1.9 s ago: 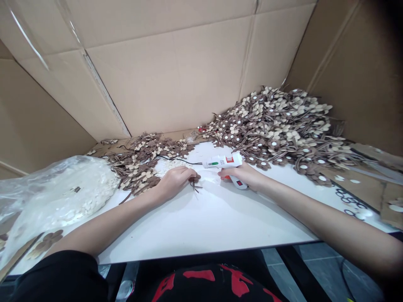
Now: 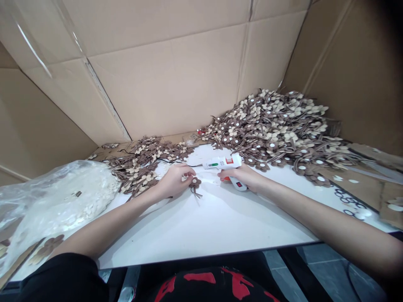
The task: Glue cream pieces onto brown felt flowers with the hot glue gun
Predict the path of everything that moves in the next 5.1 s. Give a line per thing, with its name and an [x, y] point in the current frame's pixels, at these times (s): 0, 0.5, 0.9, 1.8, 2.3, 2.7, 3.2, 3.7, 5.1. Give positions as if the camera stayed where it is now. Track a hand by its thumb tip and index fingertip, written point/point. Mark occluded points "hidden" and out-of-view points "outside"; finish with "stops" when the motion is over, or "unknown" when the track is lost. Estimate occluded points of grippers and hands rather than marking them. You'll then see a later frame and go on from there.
white hot glue gun: [227, 163] [226, 163] [225, 164] [225, 164] [225, 165] [226, 163] [227, 163] [233, 154] [227, 171]
brown felt flower with strings: hidden hidden hidden hidden hidden hidden hidden [179, 156] [198, 184]
left hand: [191, 177]/[197, 178] [190, 182]/[198, 184] [191, 183]/[197, 186] [196, 189]/[197, 183] [203, 134]/[200, 121] [169, 157]/[168, 156] [169, 153]/[171, 150] [180, 157]/[184, 154] [175, 177]/[175, 178]
right hand: [221, 175]/[220, 172] [221, 176]/[223, 175] [220, 176]/[218, 171] [220, 176]/[216, 170] [221, 177]/[219, 173] [221, 175]/[220, 171] [220, 175]/[220, 171] [224, 167]/[223, 164] [225, 183]/[229, 184]

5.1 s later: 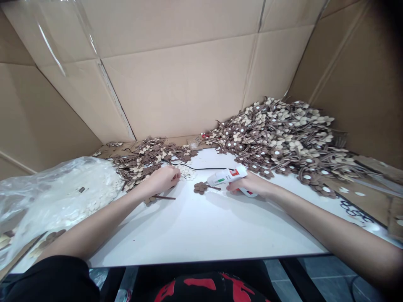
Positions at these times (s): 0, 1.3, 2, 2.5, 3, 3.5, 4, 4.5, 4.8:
white hot glue gun: [232, 175] [234, 173] [233, 174] [234, 173] [234, 173] [235, 168] stops
small cream felt disc: hidden [188, 174] [193, 172] [196, 177] [199, 178] [200, 179] hidden hidden hidden
left hand: [178, 179]/[179, 180] [184, 177]/[185, 179] [195, 175]/[194, 176] [197, 180]/[196, 178] [199, 180]/[198, 180] [200, 180]/[199, 182] [199, 183]/[202, 184] [198, 186]/[204, 188] [197, 185]/[204, 186]
right hand: [230, 188]/[233, 188] [233, 186]/[233, 186] [232, 187]/[231, 185] [231, 185]/[229, 183] [231, 185]/[227, 181] [230, 180]/[233, 182] stops

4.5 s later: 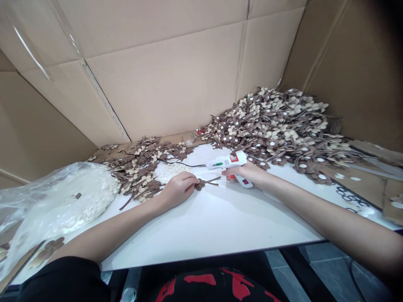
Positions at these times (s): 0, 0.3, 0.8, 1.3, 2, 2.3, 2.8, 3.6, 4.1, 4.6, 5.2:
brown felt flower with strings: [199, 185] [200, 185] [200, 185] [200, 185] [205, 191] [204, 196] [264, 131] hidden hidden hidden hidden
brown felt flower with strings: hidden hidden hidden hidden hidden hidden hidden hidden hidden [160, 155] [204, 193]
left hand: [194, 184]/[201, 185] [193, 183]/[200, 184] [195, 185]/[201, 187] [196, 183]/[201, 185] [203, 191]/[202, 187] [207, 199]/[203, 189] [237, 156]/[238, 137] [165, 160]/[165, 155] [166, 157]/[164, 155] [165, 156]/[162, 154] [210, 196]/[215, 196]

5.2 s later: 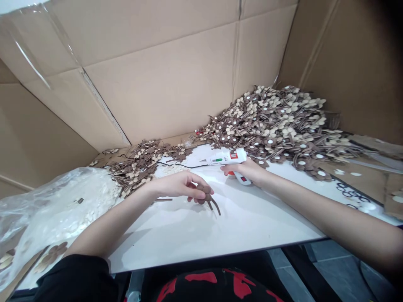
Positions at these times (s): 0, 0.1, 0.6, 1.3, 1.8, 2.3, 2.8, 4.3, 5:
white hot glue gun: [230, 158] [230, 158] [229, 159] [229, 160] [229, 160] [230, 160] [229, 160] [219, 173] [219, 174]
brown felt flower with strings: [202, 194] [202, 191] [202, 187] [202, 194] [196, 180] [196, 193] [191, 186] stops
left hand: [207, 197]/[213, 197] [206, 192]/[212, 193] [201, 191]/[204, 183] [202, 191]/[201, 196] [200, 184]/[203, 184] [202, 191]/[207, 187] [195, 183]/[200, 182] [175, 178]/[179, 178] [180, 175]/[184, 175]
right hand: [224, 169]/[226, 170] [224, 170]/[225, 170] [223, 171]/[223, 169] [223, 171]/[223, 168] [223, 172]/[223, 170] [222, 172]/[223, 170] [223, 172]/[223, 169] [216, 185]/[219, 186] [217, 187]/[221, 187]

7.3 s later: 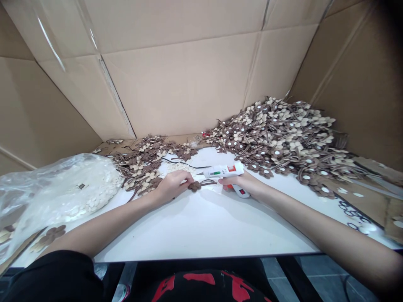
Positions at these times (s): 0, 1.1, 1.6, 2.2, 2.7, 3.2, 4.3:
left hand: [190, 181]/[192, 183] [191, 187]/[198, 186] [191, 187]/[198, 186] [192, 187]/[197, 188] [194, 185]/[196, 184] [195, 188]/[195, 182] [186, 146]/[188, 143]

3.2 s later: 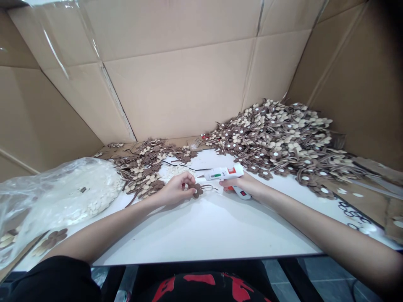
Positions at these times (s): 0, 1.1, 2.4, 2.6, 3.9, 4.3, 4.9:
white hot glue gun: [229, 173] [228, 174] [235, 165] [238, 161] [229, 175] stops
brown felt flower with strings: hidden hidden [192, 162] [199, 183] stops
left hand: [195, 190]/[195, 185] [185, 149]/[187, 146] [193, 156]/[191, 159] [195, 174]/[194, 178] [198, 188]/[199, 183] [189, 176]/[190, 172] [180, 172]/[182, 171]
right hand: [222, 184]/[223, 183] [222, 185]/[222, 182] [226, 176]/[228, 177] [228, 172]/[230, 175] [227, 187]/[230, 187] stops

